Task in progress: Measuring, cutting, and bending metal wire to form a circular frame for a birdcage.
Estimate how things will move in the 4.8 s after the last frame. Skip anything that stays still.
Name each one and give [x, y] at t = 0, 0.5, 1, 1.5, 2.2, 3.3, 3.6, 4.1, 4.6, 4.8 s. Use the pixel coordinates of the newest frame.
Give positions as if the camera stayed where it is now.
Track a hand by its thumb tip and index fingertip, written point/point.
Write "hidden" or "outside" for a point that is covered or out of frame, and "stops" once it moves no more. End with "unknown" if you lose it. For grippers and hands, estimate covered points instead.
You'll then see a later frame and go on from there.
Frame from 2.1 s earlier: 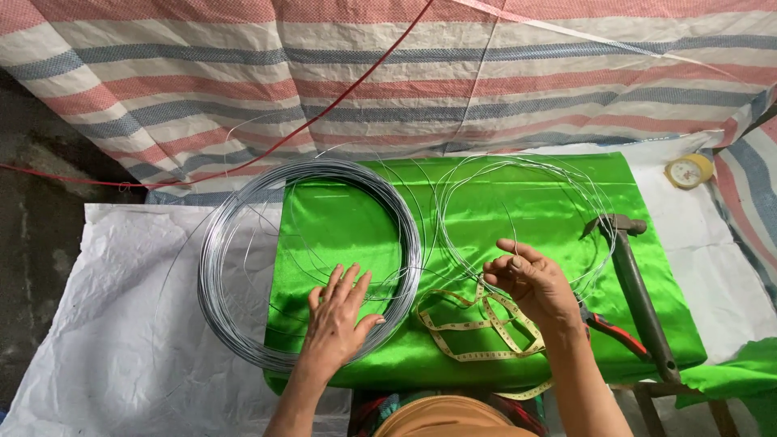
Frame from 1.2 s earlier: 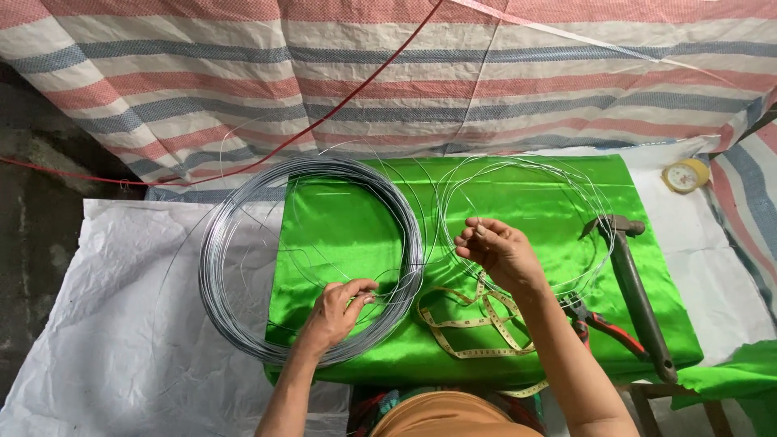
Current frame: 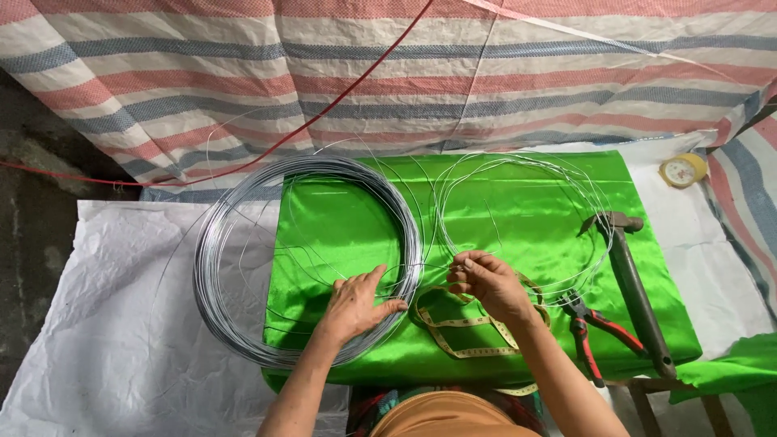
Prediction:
long single strand of thin metal wire: [461, 267] [452, 294] [415, 245] [415, 219] [481, 200] [469, 151] [589, 171] [629, 40] [586, 153] [559, 158]
left hand: [407, 299]/[383, 268] [410, 322]/[386, 281] [407, 314]/[389, 282] [411, 317]/[392, 286] [400, 319]/[399, 307] [330, 245]/[299, 236] [344, 222]/[341, 201] [364, 294]/[380, 314] [487, 358]/[499, 374] [494, 405]/[503, 400]
right hand: [468, 260]/[458, 257] [451, 303]/[454, 309] [408, 250]/[423, 253] [417, 224]/[422, 233] [468, 130]/[466, 124] [539, 205]/[530, 192] [632, 233]/[627, 218] outside unknown

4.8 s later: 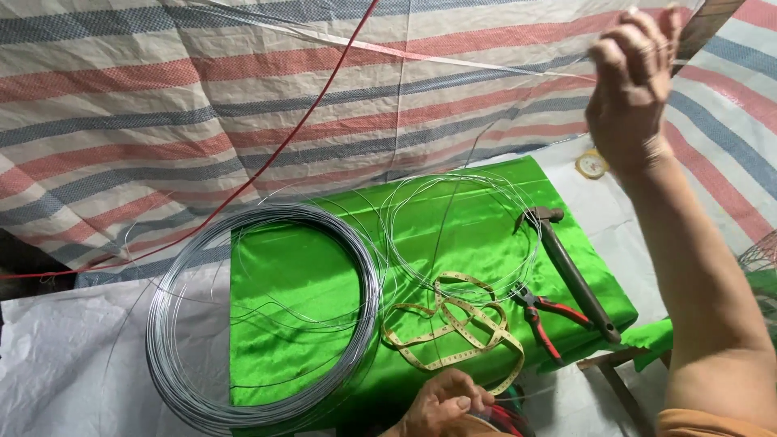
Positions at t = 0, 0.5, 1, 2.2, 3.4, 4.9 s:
long single strand of thin metal wire: [467, 170] [454, 253] [435, 295] [406, 351] [422, 362] [500, 406]
left hand: [464, 405]/[471, 397] [426, 365]/[443, 379] [422, 331]/[443, 309] [371, 212]/[381, 213] [398, 243]/[408, 240] [361, 244]/[371, 237]
right hand: [601, 51]/[591, 56] [519, 163]/[519, 147] [434, 293]/[436, 274] [411, 367]/[404, 349] [422, 371]/[416, 355] [583, 247]/[582, 239]

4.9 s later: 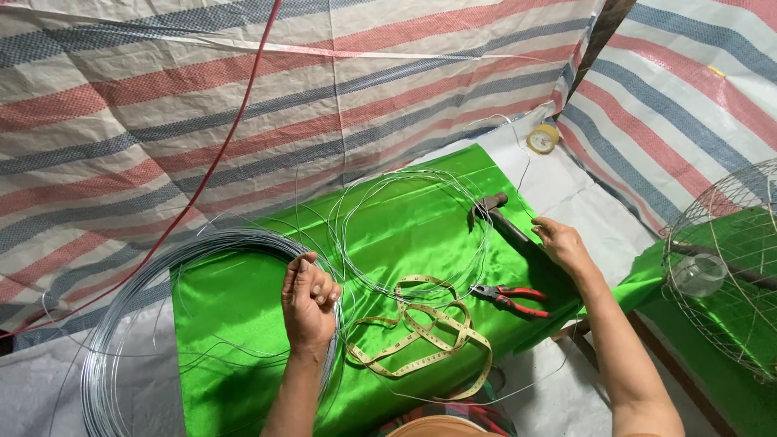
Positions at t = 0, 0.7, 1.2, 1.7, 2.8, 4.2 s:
long single strand of thin metal wire: [467, 402] [480, 422] [394, 381] [385, 326] [472, 285] [446, 291]
left hand: [302, 263]/[312, 254] [227, 256]/[238, 250] [161, 212]/[172, 207] [194, 182]/[201, 167] [449, 315]/[455, 310] [416, 311]/[422, 301]
right hand: [534, 229]/[533, 220] [664, 290]/[656, 285] unknown

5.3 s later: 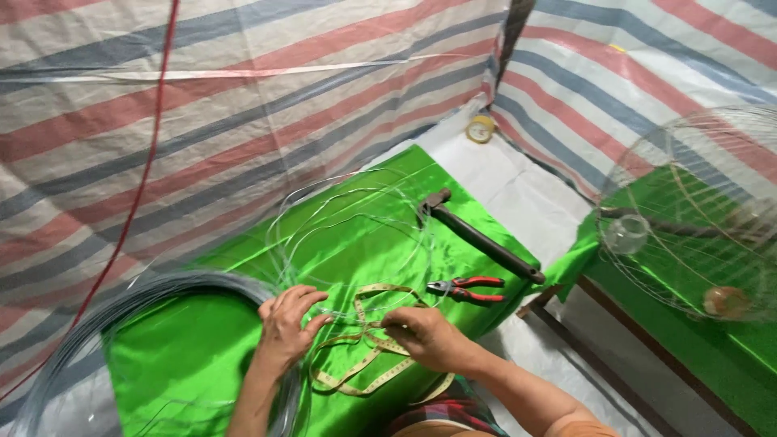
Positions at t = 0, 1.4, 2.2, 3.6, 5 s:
long single strand of thin metal wire: [395, 325] [441, 323] [408, 416] hidden hidden
small loose coil of thin silver wire: [350, 249] [341, 260] [328, 254] [297, 173] [299, 310]
left hand: [330, 320]/[326, 297] [370, 391]/[369, 384] [371, 435]/[380, 419] [274, 110]/[282, 108] [260, 254]/[270, 249]
right hand: [391, 334]/[383, 329] [423, 292]/[406, 276] [344, 248]/[349, 254] [360, 223]/[360, 220] [379, 247]/[368, 224]

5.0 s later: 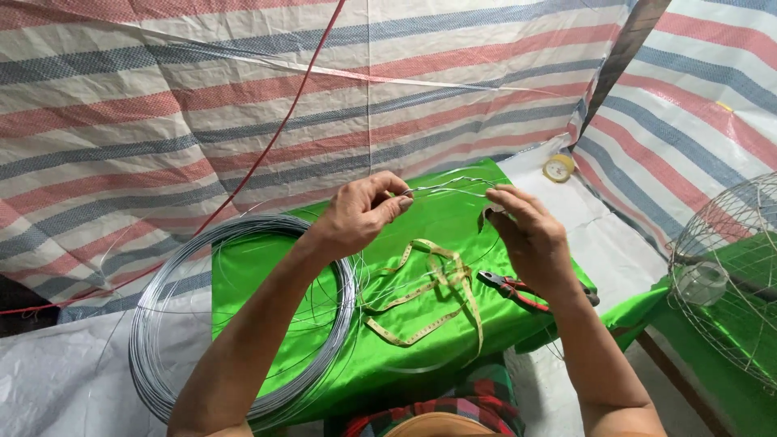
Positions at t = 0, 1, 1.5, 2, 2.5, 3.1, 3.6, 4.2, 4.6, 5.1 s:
small loose coil of thin silver wire: [431, 243] [377, 233] [384, 228] [486, 256] [441, 258] [448, 252] [447, 254] [442, 257] stops
left hand: [405, 201]/[411, 201] [315, 191]/[322, 192] [228, 204]/[238, 191] [344, 220]/[356, 214] [371, 243]/[362, 238] [384, 249]/[381, 240] [381, 218]/[381, 207] [402, 260]/[402, 252] [430, 285]/[440, 292] [372, 281]/[383, 280]
right hand: [490, 219]/[488, 196] [447, 254]/[458, 233] [444, 248]/[450, 246] [538, 204]/[527, 209] [609, 228]/[594, 235] [516, 245]/[509, 232] [475, 256]/[463, 247] [464, 262]/[452, 257] [449, 286]/[436, 271] [453, 350]/[441, 332]

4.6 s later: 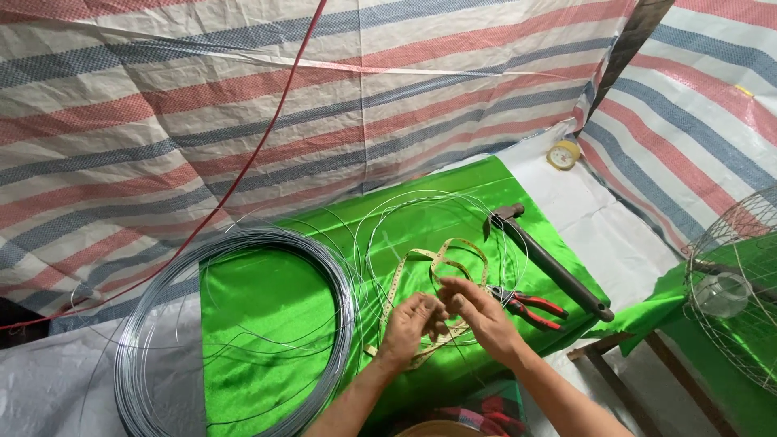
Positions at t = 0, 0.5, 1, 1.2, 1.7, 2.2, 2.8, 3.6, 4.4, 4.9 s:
small loose coil of thin silver wire: [443, 265] [440, 264] [439, 263] [442, 264] [441, 265] [438, 263] [438, 263] [442, 268] [455, 268] [457, 274]
left hand: [432, 302]/[443, 310] [369, 297]/[381, 295] [355, 322]/[360, 315] [356, 340]/[361, 332] [385, 387]/[386, 381] unknown
right hand: [454, 304]/[439, 285] [458, 369]/[445, 349] [476, 331]/[468, 325] [469, 328]/[461, 321] [477, 320]/[473, 312] [554, 309]/[569, 308] [554, 309]/[572, 292] [487, 311]/[467, 306] [469, 317]/[451, 322] [487, 374]/[475, 383]

